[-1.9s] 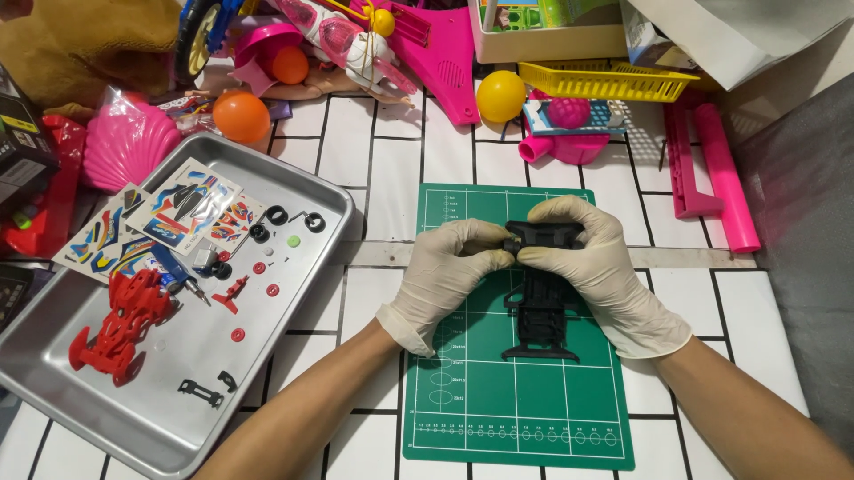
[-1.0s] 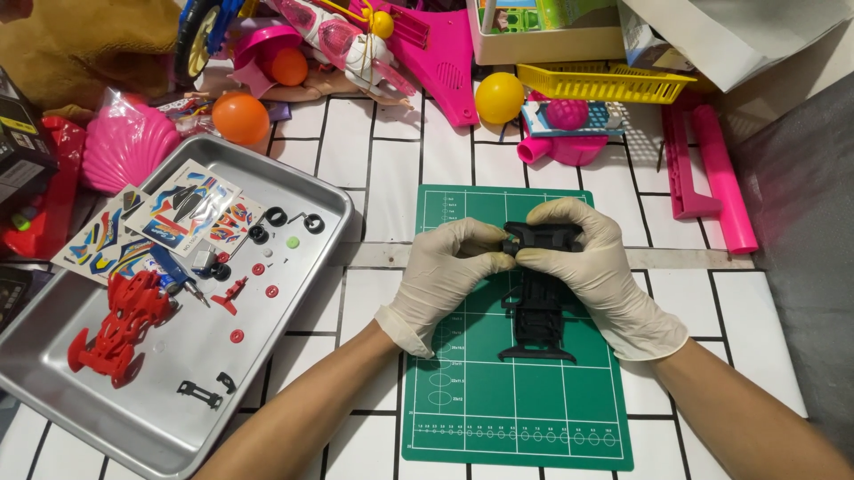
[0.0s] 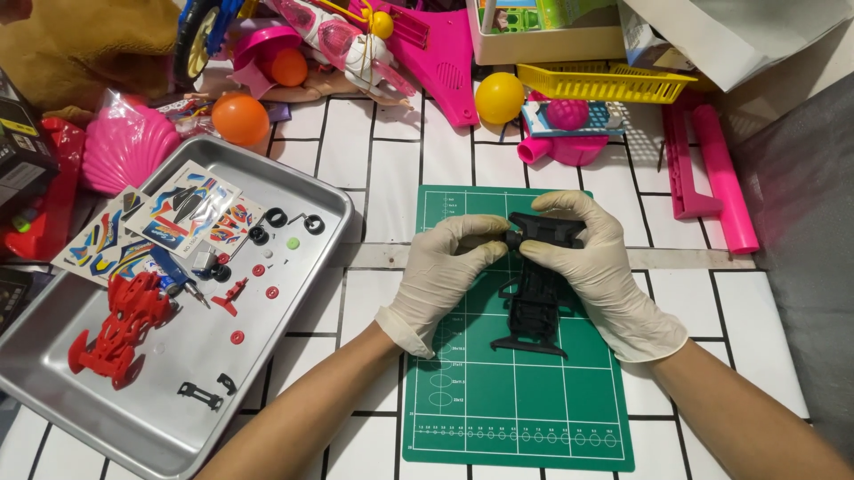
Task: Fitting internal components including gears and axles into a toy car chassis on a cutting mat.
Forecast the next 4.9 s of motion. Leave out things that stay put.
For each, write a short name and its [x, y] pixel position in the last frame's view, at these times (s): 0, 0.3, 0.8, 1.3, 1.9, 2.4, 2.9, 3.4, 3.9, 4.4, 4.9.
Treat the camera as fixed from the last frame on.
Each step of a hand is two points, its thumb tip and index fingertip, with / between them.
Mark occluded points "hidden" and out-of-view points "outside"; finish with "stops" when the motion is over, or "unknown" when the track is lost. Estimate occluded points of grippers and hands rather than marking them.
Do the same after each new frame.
left hand: [513, 247]/[506, 223] [521, 252]/[510, 223] [516, 259]/[507, 230] [520, 267]/[508, 238] [522, 265]/[509, 236] [518, 251]/[509, 226] [514, 248]/[509, 227] [516, 252]/[506, 231] stops

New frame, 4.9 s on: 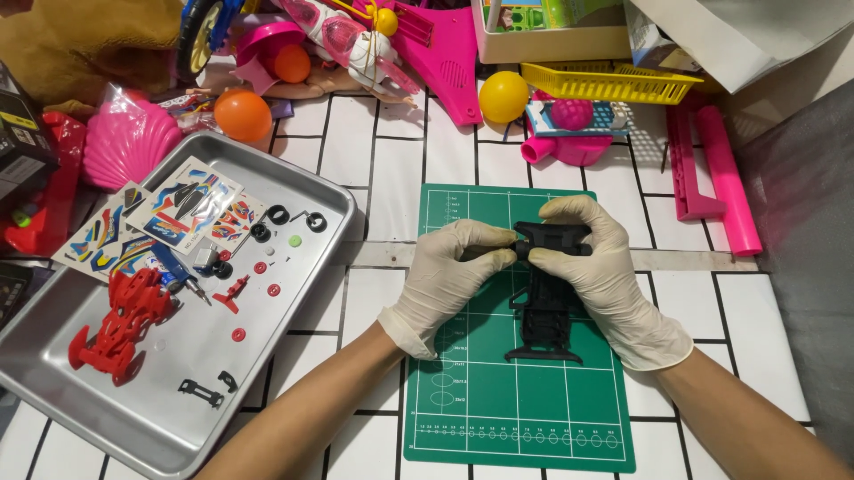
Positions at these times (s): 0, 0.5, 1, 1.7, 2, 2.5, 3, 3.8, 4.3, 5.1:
black toy car chassis: [548, 292] [548, 292] [546, 294] [541, 288] [541, 289] [544, 293] [535, 285] [503, 264] [518, 274] [518, 275]
small black wheel: [522, 249] [521, 249] [521, 251] [518, 243] [520, 243] [521, 247] [518, 238] [481, 223] [490, 231] [490, 231]
left hand: [518, 256]/[514, 236] [518, 258]/[513, 240] [521, 261]/[516, 242] [517, 251]/[513, 229] [519, 252]/[514, 229] [520, 257]/[516, 237] [517, 243]/[514, 223] [492, 219]/[474, 186] [512, 237]/[485, 188] [505, 236]/[485, 194]
right hand: [518, 252]/[543, 211] [518, 249]/[543, 210] [517, 253]/[542, 210] [519, 245]/[544, 202] [518, 249]/[545, 199] [521, 254]/[545, 201] [518, 245]/[539, 194] [529, 235]/[535, 193] [515, 255]/[540, 182] [518, 249]/[530, 198]

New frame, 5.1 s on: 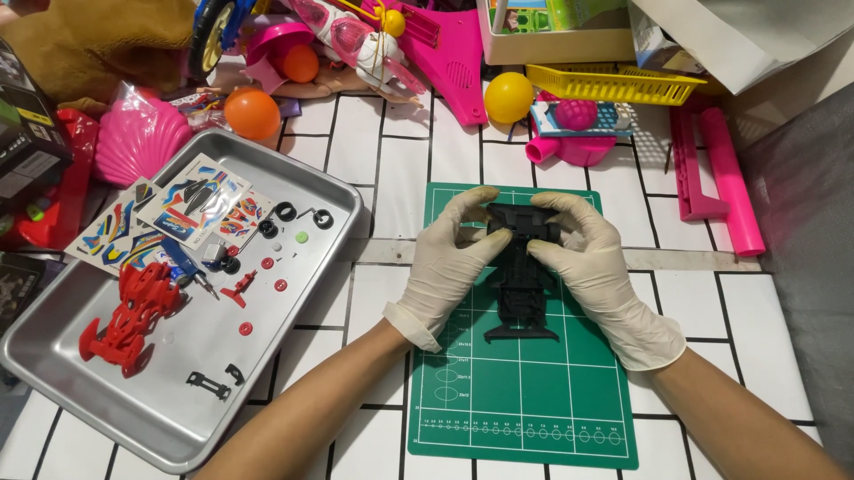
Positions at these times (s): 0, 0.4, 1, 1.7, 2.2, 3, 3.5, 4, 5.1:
left hand: [510, 233]/[490, 192] [505, 233]/[494, 188] [497, 226]/[489, 188] [505, 233]/[488, 184] [500, 233]/[492, 193] [490, 236]/[499, 210] [489, 233]/[499, 210] [492, 240]/[500, 215] [238, 231]/[248, 211]
right hand: [522, 247]/[535, 196] [523, 246]/[536, 194] [538, 230]/[537, 196] [544, 223]/[548, 182] [552, 215]/[544, 199] [532, 234]/[528, 216] [534, 234]/[529, 222] stops

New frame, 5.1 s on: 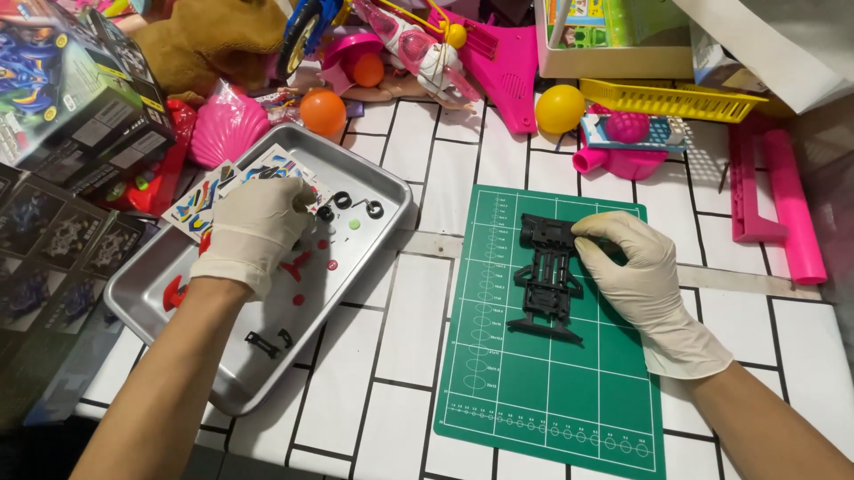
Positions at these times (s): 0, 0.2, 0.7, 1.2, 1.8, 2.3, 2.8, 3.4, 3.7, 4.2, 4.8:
thin metal axle: hidden hidden hidden hidden hidden [527, 239] [573, 242] [570, 252] [573, 252] [580, 254] [582, 243]
small black wheel: [326, 213] [326, 213] [326, 213] [326, 213] [326, 213] [326, 213] [326, 213] [326, 213] [343, 207] [374, 197] [413, 184]
left hand: [300, 215]/[311, 198] [311, 222]/[302, 205] [302, 216]/[309, 204] [305, 217]/[319, 209] [319, 215]/[319, 201] [515, 241]/[519, 237] [570, 254]/[568, 241] [447, 217]/[432, 205] [339, 219]/[339, 205] [337, 229]/[341, 226] [412, 192]/[425, 173]
right hand: [579, 239]/[572, 229] [577, 240]/[572, 231] [577, 240]/[571, 232] [579, 237]/[571, 230] [578, 238]/[570, 231] [573, 240]/[572, 231] [574, 247]/[577, 239] [597, 241]/[588, 239] [596, 239]/[588, 235] [595, 240]/[588, 235] [588, 238]/[586, 230]

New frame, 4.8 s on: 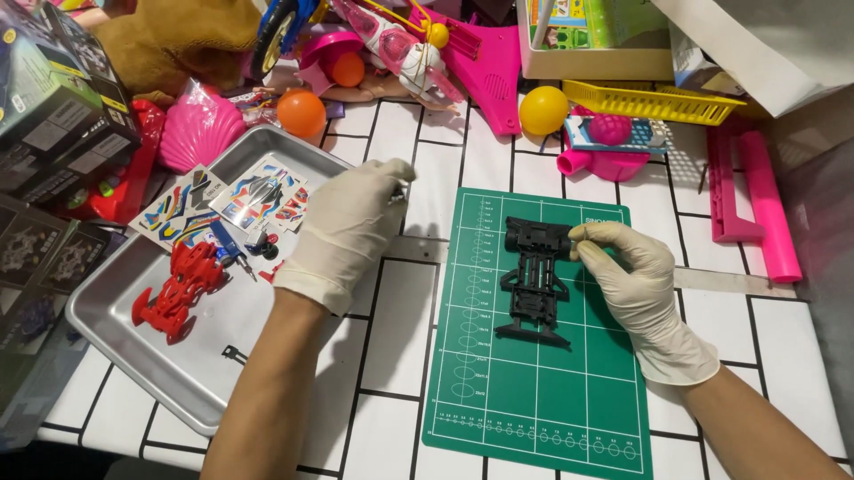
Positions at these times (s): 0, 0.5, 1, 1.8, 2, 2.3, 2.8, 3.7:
thin metal axle: [571, 249] [569, 242] [558, 250] stops
small black wheel: [399, 191] [541, 221] [548, 246] stops
left hand: [398, 198]/[411, 179] [539, 219]/[551, 200] [548, 248]/[553, 227] [542, 257]/[547, 231] [543, 256]/[548, 231] [543, 260]/[549, 232] [544, 256]/[551, 231] [539, 254]/[551, 234]
right hand: [576, 244]/[574, 236] [570, 239]/[570, 235] [563, 247]/[559, 245] [561, 254]/[555, 253] [559, 254]/[554, 253] [558, 254]/[552, 252] [557, 253]/[550, 252] [560, 263]/[558, 254]

